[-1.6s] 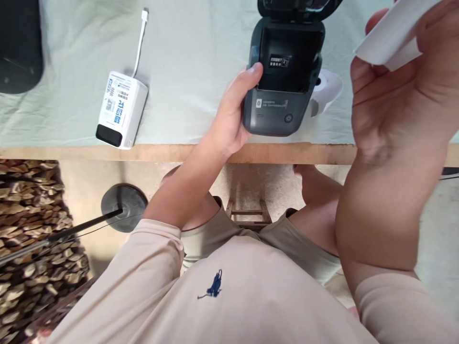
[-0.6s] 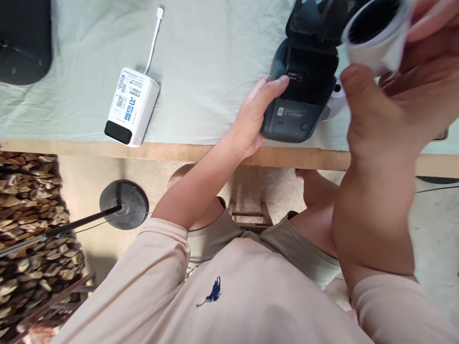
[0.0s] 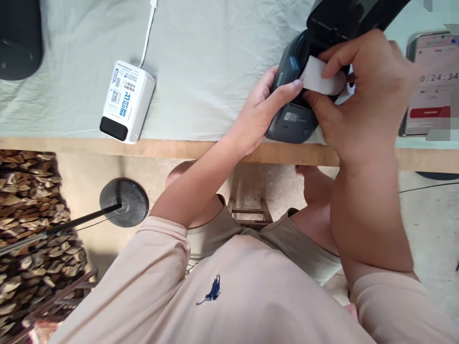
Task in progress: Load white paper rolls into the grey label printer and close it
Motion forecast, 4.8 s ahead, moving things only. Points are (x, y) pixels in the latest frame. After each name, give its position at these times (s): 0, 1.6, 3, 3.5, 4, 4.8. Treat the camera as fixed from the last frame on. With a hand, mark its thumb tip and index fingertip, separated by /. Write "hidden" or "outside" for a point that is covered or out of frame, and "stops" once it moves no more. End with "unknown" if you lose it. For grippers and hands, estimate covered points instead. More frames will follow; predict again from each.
grey label printer: (301, 91) (322, 91) (308, 84) (310, 85) (321, 91) (316, 95)
thin paper roll with wide black core: (323, 76) (322, 98) (294, 110) (298, 110) (324, 94) (329, 96)
left hand: (300, 81)/(307, 73) (303, 118)/(313, 80) (269, 74)/(280, 88) (271, 67)/(282, 87) (307, 83)/(316, 85) (307, 90)/(315, 83)
right hand: (314, 97)/(327, 75) (396, 45)/outside (324, 102)/(356, 30) (326, 102)/(372, 21) (376, 56)/(371, 50) (327, 107)/(331, 68)

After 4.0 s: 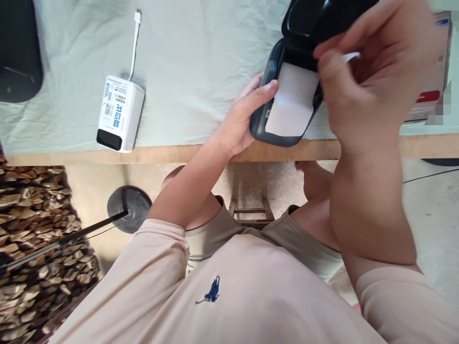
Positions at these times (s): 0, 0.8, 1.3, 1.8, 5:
thin paper roll with wide black core: (296, 91) (302, 92) (354, 64) (406, 36) hidden
thick paper roll with narrow core: (351, 58) (351, 58) (351, 58) (351, 58) (384, 24)
left hand: (278, 81)/(287, 82) (281, 88)/(288, 80) (262, 73)/(288, 75) stops
right hand: (335, 50)/(335, 44) (302, 103)/(301, 65) unknown

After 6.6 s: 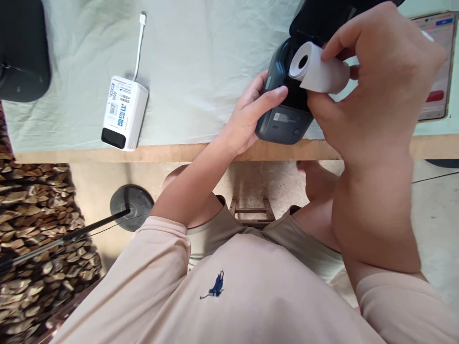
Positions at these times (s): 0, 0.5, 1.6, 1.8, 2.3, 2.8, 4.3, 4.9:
grey label printer: (291, 92) (292, 92) (287, 85) (292, 86) (294, 83) (292, 85) (292, 82) (295, 93)
thick paper roll with narrow core: (319, 69) (320, 70) (286, 85) (294, 90) (294, 93) (286, 115) (289, 100) (298, 100)
left hand: (283, 87)/(290, 74) (287, 87)/(291, 73) (281, 91)/(280, 79) (285, 104)/(285, 78) (287, 112)/(290, 77) (278, 93)/(286, 71) (258, 70)/(286, 81) (286, 88)/(296, 80)
right hand: (322, 88)/(327, 60) (320, 94)/(321, 61) (301, 95)/(299, 88) (345, 62)/(363, 25) (332, 80)/(345, 22) unknown

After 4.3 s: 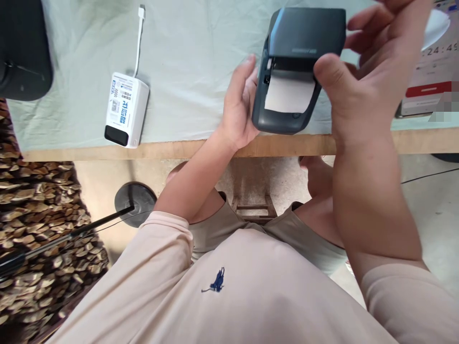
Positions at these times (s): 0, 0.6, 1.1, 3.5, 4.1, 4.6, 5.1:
grey label printer: (294, 75) (297, 86) (291, 84) (291, 82) (290, 82) (291, 80) (298, 82)
thin paper roll with wide black core: (435, 29) (435, 29) hidden (324, 40) (294, 71) (291, 81) (297, 88)
thick paper roll with narrow core: (290, 94) (300, 94) (350, 44) (348, 79) stops
left hand: (259, 63)/(287, 74) (287, 81)/(298, 72) (278, 69)/(293, 74) (279, 73)/(288, 65) (276, 66)/(291, 71) (285, 84)/(285, 74) (288, 100)/(291, 78)
right hand: (326, 69)/outside (307, 88)/(304, 69) (348, 50)/(344, 28) (333, 64)/(350, 1) (305, 78)/(298, 66) (329, 71)/(311, 68) (362, 31)/outside

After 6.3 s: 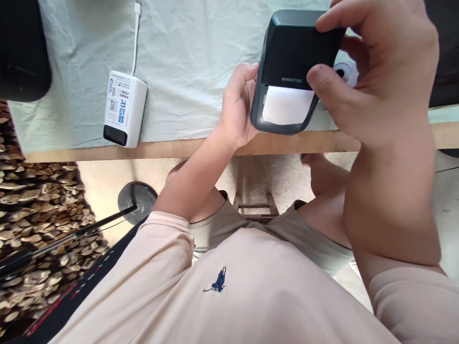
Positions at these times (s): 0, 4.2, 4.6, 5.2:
thick paper roll with narrow core: (345, 73) hidden (438, 45) (408, 21)
left hand: (260, 60)/(279, 70) (274, 60)/(302, 71) (274, 60)/(303, 71) (276, 61)/(308, 73)

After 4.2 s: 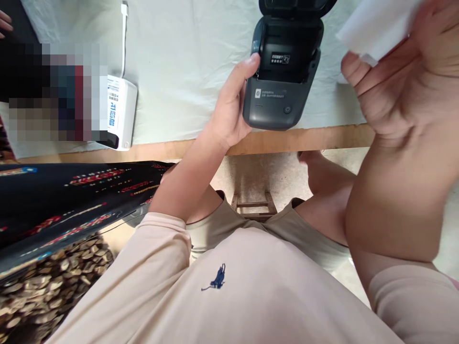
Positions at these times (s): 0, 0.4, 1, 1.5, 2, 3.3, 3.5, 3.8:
thick paper roll with narrow core: hidden (414, 37) (383, 14) (341, 22) (301, 41) (283, 76) (285, 80) (284, 82)
left hand: (257, 57)/(284, 68) (257, 58)/(285, 68) (259, 59)/(290, 70) (262, 60)/(284, 71) (266, 65)/(278, 63) (272, 86)/(276, 69) (274, 93)/(275, 69) (275, 96)/(278, 57)

